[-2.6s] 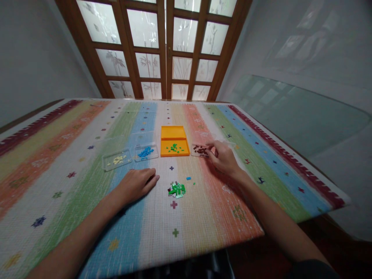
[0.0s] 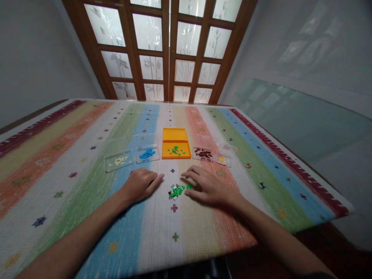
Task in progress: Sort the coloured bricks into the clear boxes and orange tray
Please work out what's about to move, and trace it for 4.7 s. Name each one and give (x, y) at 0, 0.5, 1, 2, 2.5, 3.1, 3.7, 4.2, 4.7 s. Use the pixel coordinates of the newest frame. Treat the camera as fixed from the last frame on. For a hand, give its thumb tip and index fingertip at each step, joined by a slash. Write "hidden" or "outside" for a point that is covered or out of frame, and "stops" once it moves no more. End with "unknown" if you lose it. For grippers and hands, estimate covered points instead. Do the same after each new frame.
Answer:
bunch of green bricks: (188, 188) (189, 186) hidden hidden (198, 184) (193, 170) (186, 156) (181, 150) hidden
right hand: (186, 194)/(180, 181) (189, 193)/(185, 186) (193, 184)/(191, 188) (182, 172)/(181, 175) (199, 183)/(199, 182) (200, 182)/(198, 182) (187, 157)/(187, 158) (184, 147)/(179, 149) (184, 166)/(181, 163)

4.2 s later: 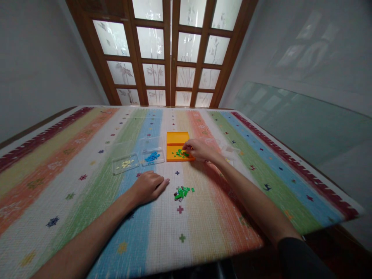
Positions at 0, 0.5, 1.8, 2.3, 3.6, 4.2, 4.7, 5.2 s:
bunch of green bricks: hidden (187, 190) (192, 187) (187, 184) (184, 150) hidden hidden hidden
right hand: (188, 150)/(183, 152) (189, 168)/(185, 166) (191, 192)/(191, 188) (188, 186)/(185, 188) (185, 151)/(183, 152) (187, 150)/(179, 149) (187, 175)/(182, 173) (184, 189)/(180, 187)

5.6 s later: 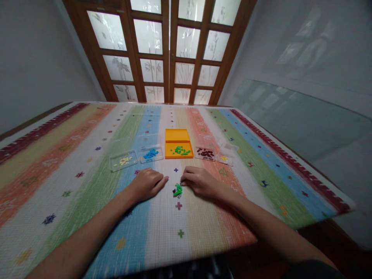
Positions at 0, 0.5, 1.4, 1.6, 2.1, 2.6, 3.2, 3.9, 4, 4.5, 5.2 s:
bunch of green bricks: (181, 184) (180, 169) (178, 145) (177, 145) (177, 148) hidden hidden hidden hidden hidden hidden
right hand: (182, 183)/(181, 184) (186, 179)/(185, 182) (182, 146)/(180, 146) (179, 146)/(177, 147) (178, 147)/(174, 147) (182, 147)/(178, 147) (186, 142)/(178, 142) (183, 193)/(176, 189) (183, 194)/(176, 190) (187, 195)/(180, 192) (187, 199)/(183, 194)

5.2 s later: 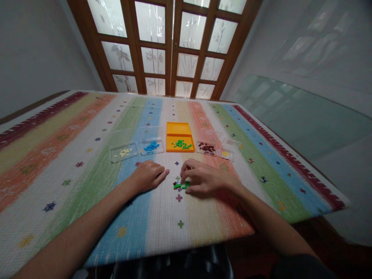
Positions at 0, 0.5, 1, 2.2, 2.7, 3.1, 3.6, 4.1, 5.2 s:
bunch of green bricks: (185, 185) (185, 181) (189, 181) (188, 178) (190, 151) (184, 141) (184, 143) hidden hidden
right hand: (187, 192)/(183, 187) (185, 180)/(184, 183) (194, 179)/(190, 182) (193, 178)/(190, 180) (192, 155)/(190, 156) (183, 141)/(184, 143) (184, 139)/(186, 145) (187, 141)/(178, 138) (189, 143)/(182, 144)

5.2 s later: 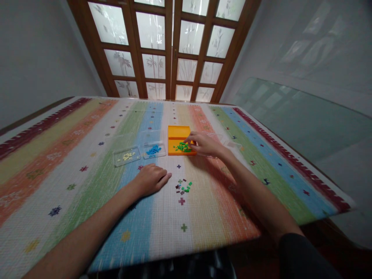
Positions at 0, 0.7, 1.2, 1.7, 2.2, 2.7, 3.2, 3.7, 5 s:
bunch of green bricks: (186, 189) (186, 189) (185, 188) (186, 184) (190, 179) (192, 155) (180, 143) (180, 146) hidden
right hand: (190, 146)/(184, 147) (186, 200)/(182, 188) (184, 194)/(181, 191) (187, 182)/(187, 185) (194, 178)/(192, 181) (194, 158)/(193, 160) (178, 141)/(179, 143) (180, 143)/(177, 144) (193, 176)/(186, 172)

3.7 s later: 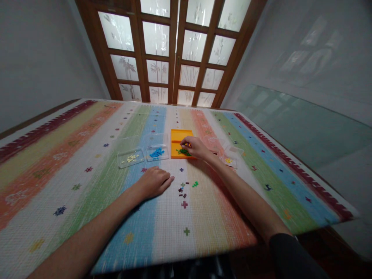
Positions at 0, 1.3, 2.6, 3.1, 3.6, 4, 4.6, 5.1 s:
small bunch of green bricks: (195, 184) (195, 184) (193, 156) (185, 149) hidden hidden hidden hidden
tiny blue brick: (182, 189) (182, 189) (182, 189) (182, 189) (182, 189) (183, 187) (184, 184) (156, 153)
left hand: (174, 178)/(165, 185) (173, 179)/(164, 185) (174, 178)/(165, 185) (174, 179)/(165, 185) (174, 178)/(165, 186) (183, 186)/(180, 189) (181, 182)/(180, 186) (156, 154)/(156, 154)
right hand: (183, 146)/(180, 147) (196, 179)/(189, 175) (193, 158)/(192, 160) (185, 146)/(183, 148) (201, 154)/(194, 157) (210, 168)/(206, 171) (207, 174)/(204, 177) (205, 175)/(204, 179)

